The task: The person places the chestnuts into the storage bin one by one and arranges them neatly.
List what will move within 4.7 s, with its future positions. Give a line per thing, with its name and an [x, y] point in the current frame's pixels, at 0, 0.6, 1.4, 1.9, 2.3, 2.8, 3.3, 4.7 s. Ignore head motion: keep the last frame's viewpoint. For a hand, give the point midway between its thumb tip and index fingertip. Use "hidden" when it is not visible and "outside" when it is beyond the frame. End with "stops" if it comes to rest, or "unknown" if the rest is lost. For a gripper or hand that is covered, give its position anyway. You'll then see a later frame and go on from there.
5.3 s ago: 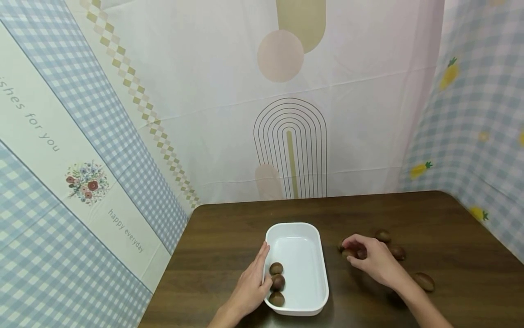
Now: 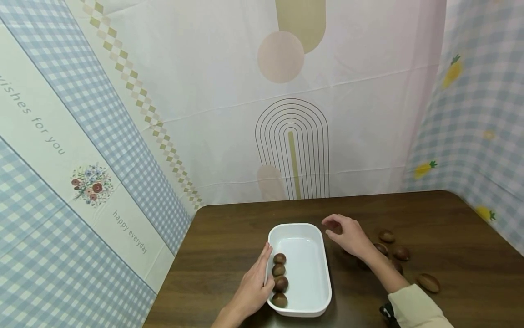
dark brown chestnut: hidden hidden [349, 244] [348, 240] [347, 241] [346, 240] [341, 233] [299, 228]
right hand: [326, 227] [341, 235] [344, 242] [342, 243] [342, 243] [340, 241] [336, 234] [297, 229]

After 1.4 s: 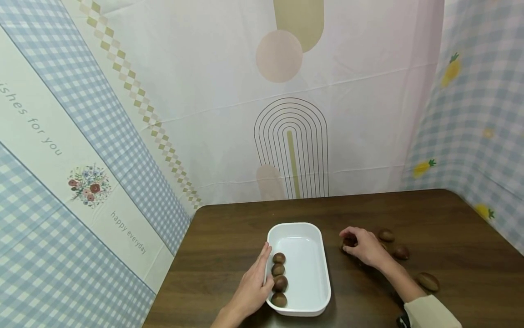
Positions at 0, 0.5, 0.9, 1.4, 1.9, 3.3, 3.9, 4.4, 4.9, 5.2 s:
dark brown chestnut: [348, 243] [347, 240] [347, 241] [346, 239] [341, 232] [298, 228] [288, 233] [282, 238] [281, 242] [281, 243]
right hand: [343, 242] [342, 242] [341, 243] [340, 241] [335, 234] [296, 229] [286, 235] [280, 240] stops

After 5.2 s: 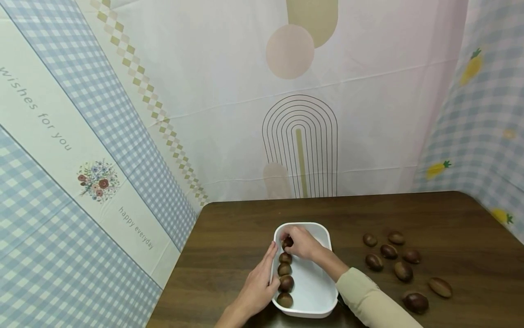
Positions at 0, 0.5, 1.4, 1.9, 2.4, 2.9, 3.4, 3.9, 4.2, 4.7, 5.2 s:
oval brown chestnut: [374, 262] [374, 262] [374, 262] [374, 262] [374, 262] [374, 262] [375, 260] [374, 259] [374, 258] [369, 253] [359, 246]
right hand: [286, 244] [286, 242] [325, 217] [356, 230] [365, 246] [367, 253] [368, 257] [368, 258] [368, 257] [362, 253] [352, 247]

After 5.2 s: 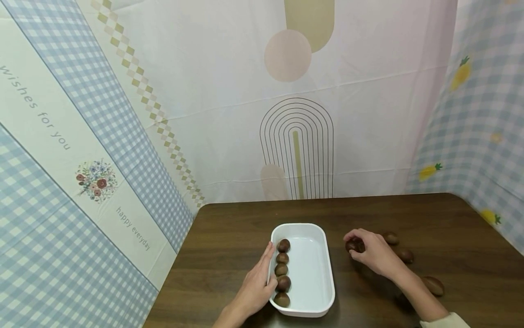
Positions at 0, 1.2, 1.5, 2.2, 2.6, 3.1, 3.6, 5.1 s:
oval brown chestnut: [354, 246] [317, 250] [310, 261] [299, 281] [297, 289] [295, 296] [296, 301] [297, 301]
right hand: [347, 247] [313, 250] [306, 261] [295, 282] [293, 290] [293, 290] [291, 290] [356, 240]

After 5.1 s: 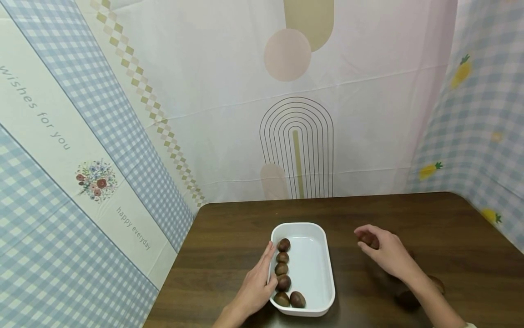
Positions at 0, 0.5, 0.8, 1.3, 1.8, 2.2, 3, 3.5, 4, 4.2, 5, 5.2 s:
plump brown chestnut: hidden [395, 270] [395, 270] [395, 270] [395, 268] [393, 268] [391, 266] [385, 262] [369, 254] [360, 252] [326, 253] [321, 255]
right hand: [357, 239] [382, 252] [388, 256] [391, 263] [391, 265] [391, 263] [389, 263] [383, 260] [367, 254] [357, 252] [325, 251] [320, 254]

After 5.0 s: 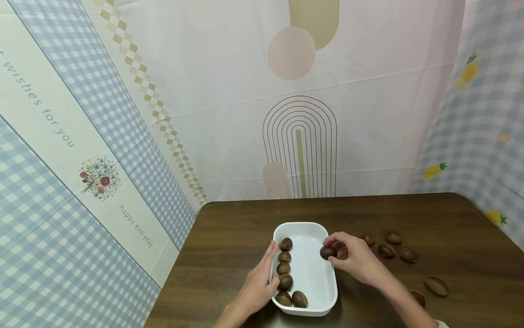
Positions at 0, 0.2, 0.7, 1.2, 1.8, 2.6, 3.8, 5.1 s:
plump brown chestnut: [328, 252] [324, 255] [308, 268] [300, 279] [299, 285] stops
right hand: [327, 251] [323, 254] [307, 268] [299, 278] [294, 284] [299, 262] [372, 236] [379, 248]

